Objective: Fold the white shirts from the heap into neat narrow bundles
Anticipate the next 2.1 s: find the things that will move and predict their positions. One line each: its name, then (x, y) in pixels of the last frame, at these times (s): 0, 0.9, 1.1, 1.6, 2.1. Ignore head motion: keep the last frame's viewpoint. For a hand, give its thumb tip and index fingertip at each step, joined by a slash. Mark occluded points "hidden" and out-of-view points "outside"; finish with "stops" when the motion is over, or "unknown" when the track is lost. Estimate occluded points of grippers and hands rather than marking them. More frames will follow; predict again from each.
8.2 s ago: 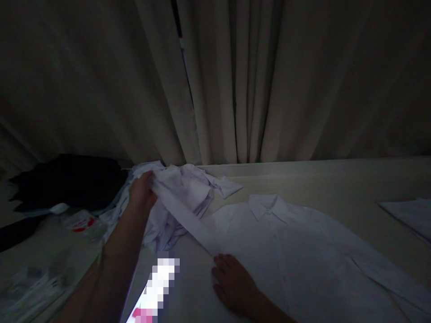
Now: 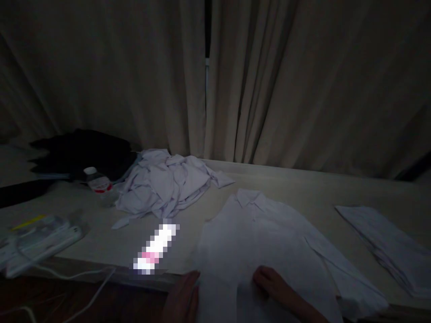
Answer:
white collared shirt: (264, 260) (252, 237) (252, 236) (252, 232) (252, 232)
left hand: (198, 279)/(201, 265) (202, 222)/(203, 226) (200, 222)/(201, 226) (212, 231)/(212, 221) (219, 246)/(212, 221)
right hand: (253, 271)/(256, 284) (232, 198)/(233, 200) (231, 197)/(234, 197) (227, 196)/(226, 194) (227, 195)/(225, 192)

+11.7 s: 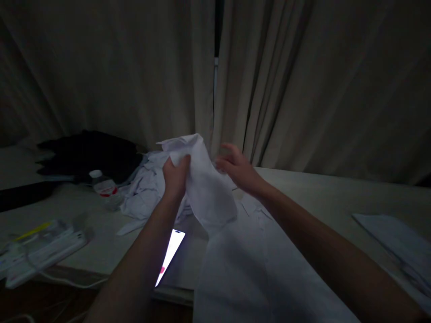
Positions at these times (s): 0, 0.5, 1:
white collared shirt: (263, 265) (267, 252) (268, 251)
left hand: (189, 154)/(187, 153) (162, 162)/(159, 165) (154, 153)/(151, 156)
right hand: (215, 161)/(219, 147) (215, 252)/(212, 240) (216, 250)/(212, 236)

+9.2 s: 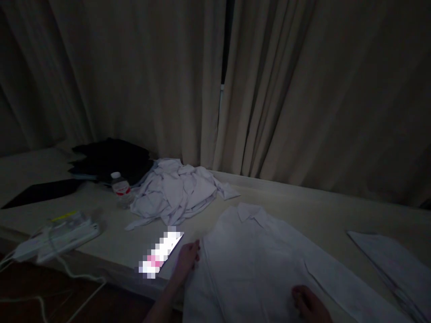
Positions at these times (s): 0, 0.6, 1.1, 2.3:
white collared shirt: (255, 269) (254, 249) (251, 245) (249, 239)
left hand: (201, 238)/(202, 252) (201, 238)/(202, 243) (209, 248)/(208, 240) unknown
right hand: (294, 293)/(291, 294) (234, 216)/(234, 217) (232, 210)/(229, 208) (224, 206)/(220, 204)

